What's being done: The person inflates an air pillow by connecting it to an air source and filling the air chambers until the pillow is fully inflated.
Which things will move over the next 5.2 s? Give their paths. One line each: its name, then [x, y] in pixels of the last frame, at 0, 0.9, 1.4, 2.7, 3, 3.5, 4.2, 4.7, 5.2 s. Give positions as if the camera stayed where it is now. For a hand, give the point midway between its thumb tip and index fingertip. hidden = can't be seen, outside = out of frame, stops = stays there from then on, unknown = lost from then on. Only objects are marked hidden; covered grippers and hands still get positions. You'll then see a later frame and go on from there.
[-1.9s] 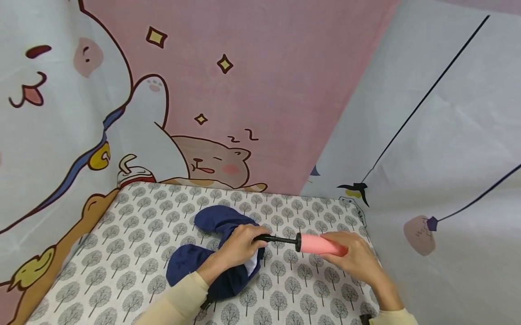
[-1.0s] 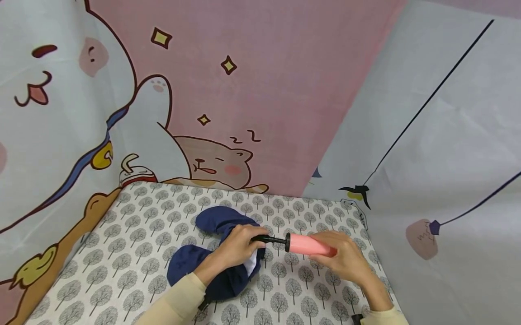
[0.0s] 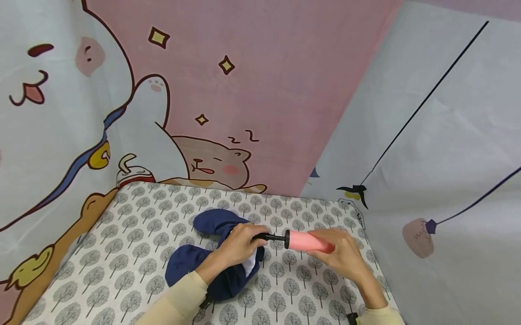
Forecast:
pink and black hand air pump: [300, 241] [306, 245] [321, 246] [304, 244] [315, 245] [310, 244] [294, 240] [318, 243] [295, 240]
right hand: [315, 245] [321, 250] [339, 250] [317, 249] [332, 249] [325, 248] [308, 244] [336, 248] [309, 245]

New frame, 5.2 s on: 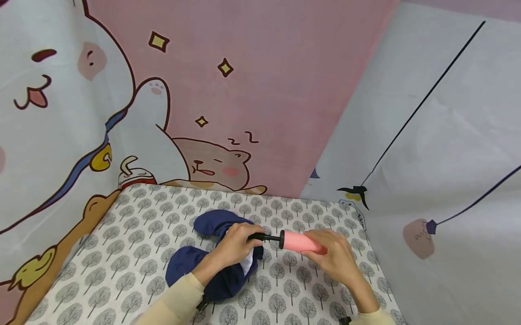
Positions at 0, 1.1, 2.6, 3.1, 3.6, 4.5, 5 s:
pink and black hand air pump: [295, 241] [319, 244] [308, 244] [322, 244] [293, 244] [314, 244] [309, 247]
right hand: [309, 246] [337, 248] [325, 248] [340, 249] [307, 248] [334, 248] [327, 251]

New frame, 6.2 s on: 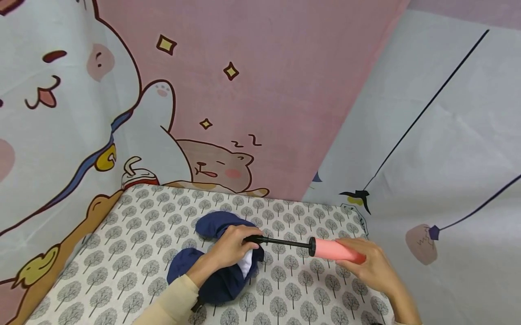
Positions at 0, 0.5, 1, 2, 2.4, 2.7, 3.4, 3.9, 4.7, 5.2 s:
pink and black hand air pump: [322, 248] [301, 247] [288, 242] [323, 243] [299, 246] [289, 244] [320, 247] [297, 244] [316, 247] [306, 245]
right hand: [342, 253] [319, 251] [302, 247] [343, 249] [314, 250] [303, 248] [339, 253] [313, 249] [335, 251] [323, 249]

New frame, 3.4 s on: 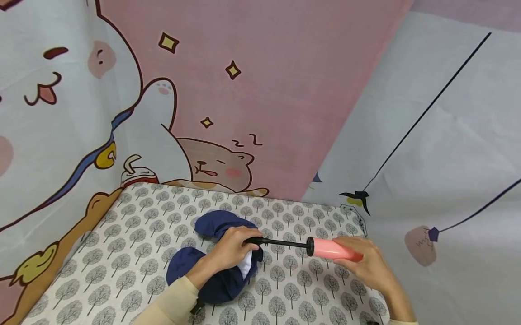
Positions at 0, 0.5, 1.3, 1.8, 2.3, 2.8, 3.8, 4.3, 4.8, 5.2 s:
pink and black hand air pump: [320, 247] [297, 244] [315, 247] [306, 245] [290, 245] [317, 248] [290, 245] [313, 248] [319, 248] [294, 246]
right hand: [339, 253] [313, 250] [334, 251] [322, 249] [305, 249] [336, 254] [305, 250] [332, 254] [337, 254] [310, 252]

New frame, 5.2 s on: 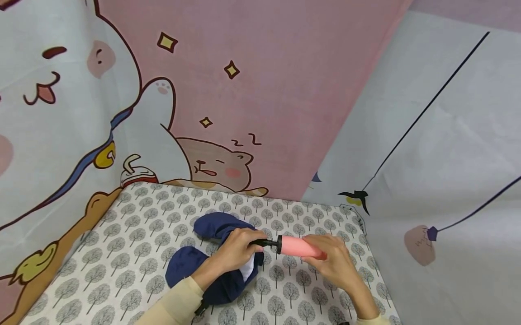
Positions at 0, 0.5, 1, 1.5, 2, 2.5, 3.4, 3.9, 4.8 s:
pink and black hand air pump: [293, 246] [298, 247] [324, 247] [293, 245] [296, 246] [324, 247] [288, 246] [307, 248] [293, 245]
right hand: [309, 251] [314, 252] [344, 252] [310, 250] [313, 252] [344, 253] [301, 251] [324, 253] [310, 252]

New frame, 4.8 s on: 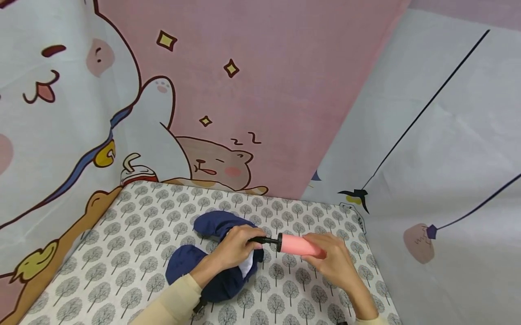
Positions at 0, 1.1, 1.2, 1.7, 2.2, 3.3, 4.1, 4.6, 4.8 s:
pink and black hand air pump: [293, 244] [323, 247] [321, 248] [294, 243] [297, 243] [296, 244] [310, 248] [309, 250] [299, 247]
right hand: [309, 250] [342, 252] [340, 253] [311, 249] [313, 249] [312, 250] [328, 254] [328, 256] [315, 253]

